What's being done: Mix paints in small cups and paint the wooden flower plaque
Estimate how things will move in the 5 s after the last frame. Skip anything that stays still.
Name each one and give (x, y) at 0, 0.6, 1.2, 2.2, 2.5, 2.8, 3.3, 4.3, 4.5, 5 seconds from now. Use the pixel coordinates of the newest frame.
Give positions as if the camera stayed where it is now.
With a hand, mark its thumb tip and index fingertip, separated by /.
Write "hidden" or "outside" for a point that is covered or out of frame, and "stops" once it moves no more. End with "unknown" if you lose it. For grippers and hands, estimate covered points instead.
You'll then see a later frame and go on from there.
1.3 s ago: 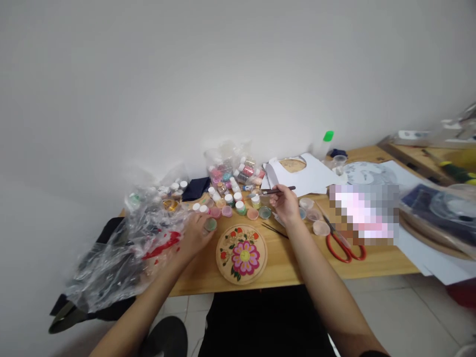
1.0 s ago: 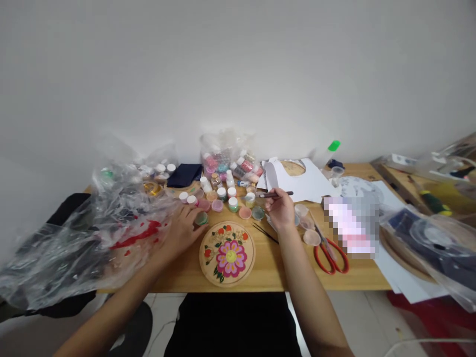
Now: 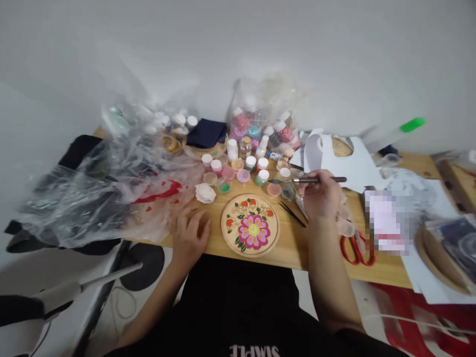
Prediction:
palette knife with dark handle: (314, 179) (321, 191) (325, 180) (321, 185) (318, 185) (317, 184) (315, 185) (313, 185) (311, 185) (308, 186)
left hand: (207, 218)/(207, 210) (221, 232)/(217, 214) (234, 238)/(228, 203) (219, 222)/(228, 205) (227, 218)/(232, 208) (225, 213)/(233, 208) (234, 196)/(247, 190) (205, 228)/(199, 213) (203, 228)/(197, 213) (197, 226)/(198, 215)
right hand: (321, 168)/(314, 177) (321, 173)/(318, 186) (339, 160)/(331, 176) (344, 173)/(331, 179) (338, 173)/(327, 179) (338, 172)/(327, 179) (338, 172)/(326, 179) (331, 171)/(320, 179) (331, 173)/(319, 179) (326, 173)/(316, 179)

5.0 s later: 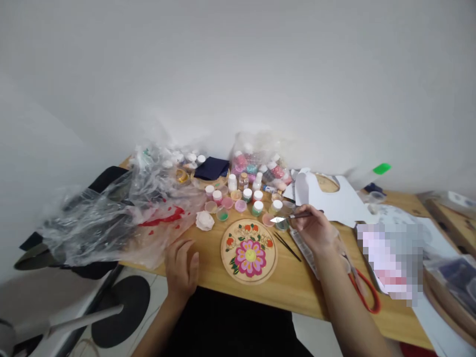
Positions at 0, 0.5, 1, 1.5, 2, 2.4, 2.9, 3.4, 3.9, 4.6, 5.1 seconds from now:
palette knife with dark handle: (294, 216) (292, 215) (293, 215) (288, 215) (288, 217) (287, 218) (283, 223) (283, 222) (283, 222) (287, 221) (287, 222)
left hand: (192, 254)/(194, 242) (194, 250)/(194, 240) (197, 249)/(200, 244) (195, 250)/(201, 248) (195, 249)/(199, 250) stops
right hand: (307, 205)/(300, 211) (302, 202)/(297, 210) (303, 202)/(299, 209) (302, 204)/(296, 211) (301, 204)/(296, 211) (297, 208)/(289, 217) (283, 213)/(281, 224) (284, 212)/(281, 224) (284, 212)/(280, 223) (290, 209)/(290, 219) (287, 211)/(286, 221)

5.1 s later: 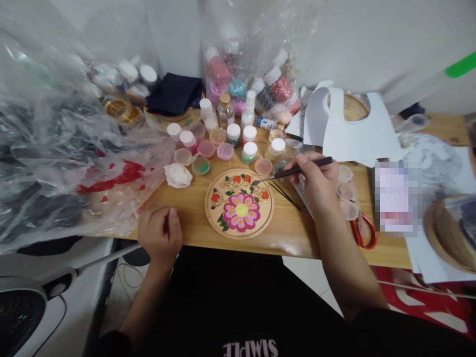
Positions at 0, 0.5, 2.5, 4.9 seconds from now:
palette knife with dark handle: (292, 172) (288, 172) (160, 242) (148, 223)
left hand: (172, 212)/(176, 215) (173, 212)/(178, 216) (158, 227)/(173, 227) (151, 209)/(164, 217)

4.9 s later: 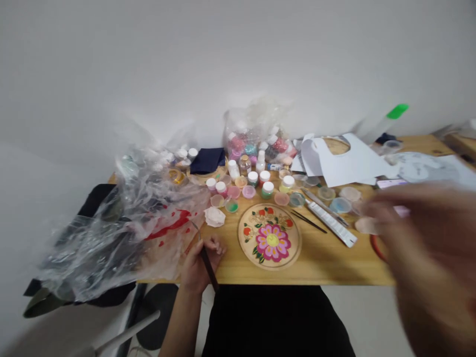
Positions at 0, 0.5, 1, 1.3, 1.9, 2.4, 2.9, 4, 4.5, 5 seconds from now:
palette knife with dark handle: (205, 256) (267, 232) (324, 204) (305, 208) (306, 212) (309, 213) (309, 215) (295, 216) (296, 216) (295, 211)
left hand: (207, 243)/(214, 250) (266, 203)/(283, 219) (338, 280)/(334, 252) (338, 278)/(340, 258) (337, 277)/(342, 258) (336, 276)/(342, 257) (335, 275)/(342, 257) (335, 275)/(345, 261) (335, 276)/(345, 262) (336, 275)/(344, 258)

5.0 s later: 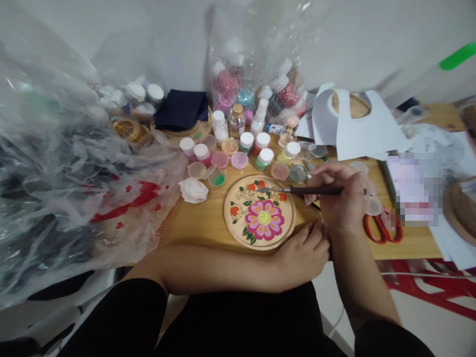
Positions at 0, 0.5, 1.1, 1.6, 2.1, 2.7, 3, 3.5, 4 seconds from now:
palette knife with dark handle: (302, 190) (308, 188) (307, 191) (309, 190) (308, 191) (309, 191) (309, 190) (317, 191) (311, 193)
right hand: (353, 173)/(311, 179) (300, 179)/(297, 191) (300, 180)/(298, 196) (300, 181)/(296, 195) (300, 181)/(297, 194) (302, 180)/(297, 195) (301, 179)/(298, 194) (309, 178)/(300, 191) (302, 182)/(296, 196)

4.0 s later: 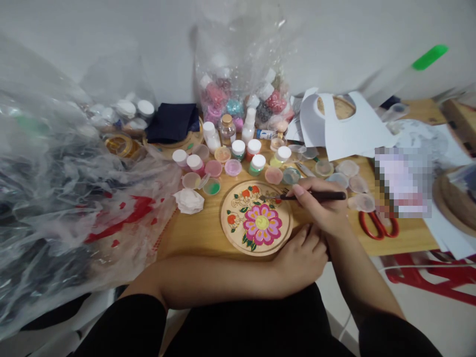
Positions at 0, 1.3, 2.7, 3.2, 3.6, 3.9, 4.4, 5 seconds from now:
palette knife with dark handle: (303, 196) (302, 204) (301, 200) (300, 200) (297, 199) (297, 200) (296, 200) (293, 197)
left hand: (321, 254)/(328, 238) (320, 256)/(322, 246) (321, 255)/(323, 243) (321, 254)/(324, 243) (320, 254)/(322, 244) stops
right hand: (293, 186)/(290, 200) (288, 198)/(290, 210) (288, 193)/(290, 205) (287, 194)/(288, 204) (286, 194)/(287, 205) (285, 194)/(285, 204) (286, 195)/(286, 205) (285, 193)/(289, 206)

